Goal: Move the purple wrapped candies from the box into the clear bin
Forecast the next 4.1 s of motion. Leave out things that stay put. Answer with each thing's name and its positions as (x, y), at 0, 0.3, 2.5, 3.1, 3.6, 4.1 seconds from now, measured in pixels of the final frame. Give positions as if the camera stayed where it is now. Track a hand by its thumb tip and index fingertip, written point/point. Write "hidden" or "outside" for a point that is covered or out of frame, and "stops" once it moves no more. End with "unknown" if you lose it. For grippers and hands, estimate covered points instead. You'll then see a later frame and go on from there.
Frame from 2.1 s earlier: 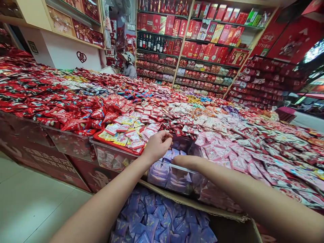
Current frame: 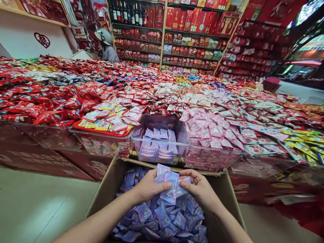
handful of purple wrapped candies: (169, 184) (167, 188) hidden hidden (165, 185) (158, 175)
purple wrapped candy: hidden (182, 180) (151, 131) (146, 133) hidden hidden
left hand: (173, 185)/(170, 180) (169, 198)/(175, 185) unknown
right hand: (181, 183)/(181, 175) (186, 175)/(185, 172) (154, 125)/(152, 122) (148, 137)/(147, 131) (159, 138)/(157, 137) (177, 176)/(178, 181)

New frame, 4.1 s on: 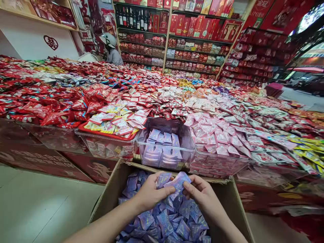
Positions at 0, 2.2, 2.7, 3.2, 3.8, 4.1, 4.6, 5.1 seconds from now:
handful of purple wrapped candies: (164, 181) hidden hidden hidden (163, 197) (165, 208) (155, 200) (157, 200)
purple wrapped candy: (178, 182) (161, 138) (153, 137) (150, 137) hidden hidden hidden hidden
purple wrapped candy: hidden hidden hidden hidden (163, 178) (170, 188) (175, 179) (170, 179)
right hand: (184, 183)/(184, 188) (163, 133)/(163, 133) (155, 138)/(153, 133) (151, 139)/(148, 133) (172, 175)/(169, 169) (174, 183)/(177, 189) (188, 194)/(182, 188) (177, 193)/(176, 187)

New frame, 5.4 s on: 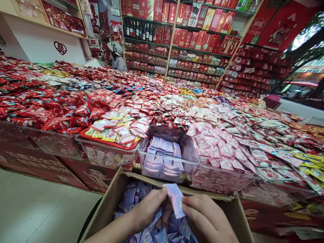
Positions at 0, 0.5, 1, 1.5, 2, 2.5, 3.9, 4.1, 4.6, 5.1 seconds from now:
purple wrapped candy: (175, 199) (169, 145) (168, 146) hidden hidden hidden hidden hidden hidden hidden
purple wrapped candy: hidden hidden hidden (162, 199) (175, 195) (181, 138) (153, 146) (154, 146) (157, 155) (158, 157)
left hand: (169, 186)/(173, 216) (176, 206)/(185, 225) (173, 197)/(181, 214) (157, 175)/(165, 179) (174, 188)/(169, 188) (165, 187)/(165, 186) (170, 217)/(177, 214) (171, 218)/(177, 215) (170, 218)/(175, 216) (174, 224)/(175, 220)
right hand: (191, 217)/(184, 209) (173, 142)/(171, 144) (171, 148)/(171, 146) (161, 218)/(158, 210) (180, 196)/(175, 195) (191, 139)/(189, 138) (156, 146)/(152, 141) (160, 146)/(158, 142) (157, 157)/(160, 152) (155, 161)/(157, 159)

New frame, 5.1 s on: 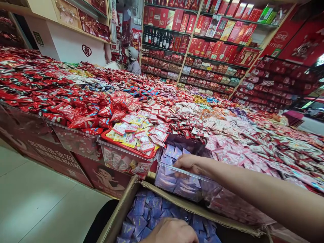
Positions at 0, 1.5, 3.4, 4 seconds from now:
purple wrapped candy: hidden hidden (186, 228) (202, 228)
left hand: outside outside (191, 238)/(189, 225) (194, 211)/(194, 223)
right hand: (171, 170)/(174, 169) (168, 167)/(169, 167) (182, 236)/(186, 236) (208, 229)/(209, 232)

